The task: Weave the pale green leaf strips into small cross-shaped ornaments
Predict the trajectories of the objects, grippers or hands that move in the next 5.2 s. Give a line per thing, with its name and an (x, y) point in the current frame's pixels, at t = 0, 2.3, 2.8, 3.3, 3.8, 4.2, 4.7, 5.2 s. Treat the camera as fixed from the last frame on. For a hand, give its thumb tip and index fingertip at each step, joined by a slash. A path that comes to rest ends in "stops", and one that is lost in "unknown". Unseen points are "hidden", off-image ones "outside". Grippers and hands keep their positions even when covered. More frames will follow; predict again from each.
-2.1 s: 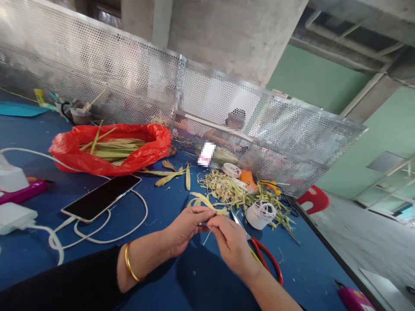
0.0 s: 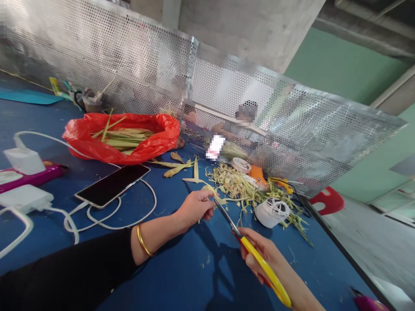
bundle of pale green leaf strips: (206, 190) (212, 182) stops
scissors with red and yellow handles: (245, 242) hidden hidden (244, 236) (250, 240) (257, 242) stops
left hand: (216, 205)/(219, 197) (225, 234)/(225, 238) (224, 235)/(226, 241) (228, 227)/(228, 234) (235, 223)/(235, 232) (229, 204)/(228, 210) (226, 199)/(225, 208) (222, 198)/(223, 199)

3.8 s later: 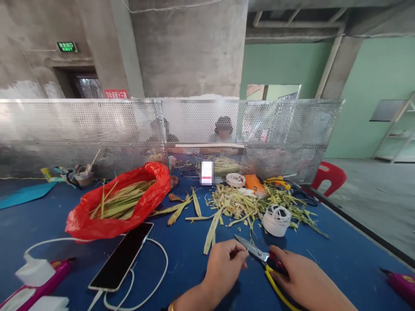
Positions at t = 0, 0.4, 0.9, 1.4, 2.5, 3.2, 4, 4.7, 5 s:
bundle of pale green leaf strips: (213, 227) (213, 227) (213, 227) (213, 227) (238, 226) (234, 253) (226, 251) (242, 245) (243, 243)
scissors with red and yellow handles: (267, 262) (268, 271) stops
left hand: (246, 252)/(250, 261) (234, 235)/(235, 241) (230, 230)/(232, 239) (227, 229)/(229, 228) (242, 241)/(240, 234) (227, 223)/(228, 228) (227, 224)/(225, 229) (238, 230)/(226, 206) (236, 232)/(219, 202)
right hand: (278, 268)/(268, 254) (241, 241)/(228, 228) (231, 229)/(232, 234) (243, 213)/(245, 218) (242, 211)/(239, 215) (231, 232)/(237, 244) (237, 243)/(226, 242) (243, 222)/(242, 229) (244, 221)/(242, 226)

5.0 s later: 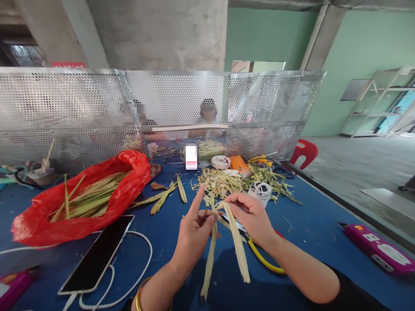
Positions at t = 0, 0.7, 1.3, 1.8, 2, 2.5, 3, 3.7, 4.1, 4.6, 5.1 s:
bundle of pale green leaf strips: (224, 226) (233, 245) (209, 243) (205, 245) (208, 246) (214, 247) (217, 243) (210, 233) (212, 233) (219, 238) (217, 237)
left hand: (218, 215)/(201, 187) (234, 231)/(237, 235) (210, 215)/(212, 216) unknown
right hand: (226, 204)/(224, 209) (224, 214)/(225, 217) (210, 224)/(213, 226) (220, 216)/(222, 221) (218, 218)/(219, 224) (219, 213)/(215, 207) (223, 211)/(220, 212) (222, 218)/(223, 224) (225, 214)/(220, 209) (219, 230)/(218, 229) (217, 234)/(216, 234)

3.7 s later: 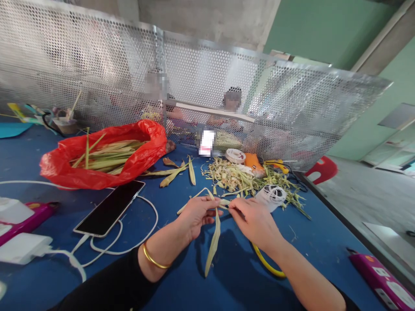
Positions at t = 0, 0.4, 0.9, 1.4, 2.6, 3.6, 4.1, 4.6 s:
bundle of pale green leaf strips: (217, 218) (219, 218) (228, 225) (227, 223) (220, 221) (223, 222) (215, 222) (211, 211)
left hand: (222, 201)/(221, 201) (221, 201)/(222, 201) (220, 194)/(227, 203) (224, 204)/(229, 202) (221, 201)/(221, 205) (236, 222)/(234, 228) (221, 196)/(224, 201) (217, 191)/(221, 196)
right hand: (232, 207)/(231, 213) (235, 204)/(230, 198) (230, 218)/(228, 216) (230, 220)/(226, 220) (222, 228)/(216, 226) (232, 218)/(232, 225) (221, 234)/(215, 231) (220, 233)/(215, 231)

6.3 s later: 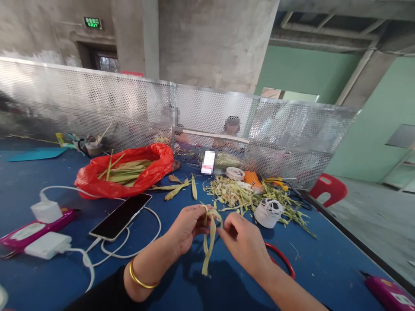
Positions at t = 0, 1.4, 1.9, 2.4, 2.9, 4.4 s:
bundle of pale green leaf strips: (212, 225) (232, 223) (230, 222) (219, 223) (220, 234) (223, 234)
left hand: (213, 208)/(215, 211) (232, 231)/(230, 228) (227, 226)/(223, 224) (217, 211)/(217, 211) (217, 214)/(216, 215) (220, 218)/(221, 216)
right hand: (219, 226)/(224, 232) (228, 215)/(233, 226) (226, 215)/(231, 226) (230, 218)/(225, 213) (226, 230)/(217, 230) (227, 228)/(238, 243)

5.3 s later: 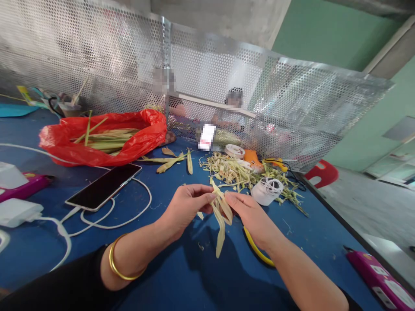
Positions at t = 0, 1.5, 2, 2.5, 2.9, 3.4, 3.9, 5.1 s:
bundle of pale green leaf strips: (220, 209) (218, 208) (219, 210) (223, 225) (224, 223) (233, 236) (226, 228) (218, 212)
left hand: (220, 195)/(219, 194) (220, 198)/(221, 200) (220, 201)/(222, 202) (223, 216)/(225, 225) (223, 212)/(223, 214) (236, 235)/(233, 226) (233, 216)/(239, 231) (224, 200)/(224, 208)
right hand: (224, 193)/(225, 212) (228, 200)/(221, 196) (224, 203)/(217, 198) (221, 198)/(225, 204) (224, 193)/(228, 204) (239, 180)/(237, 190) (247, 176)/(243, 186) (238, 186)/(234, 187)

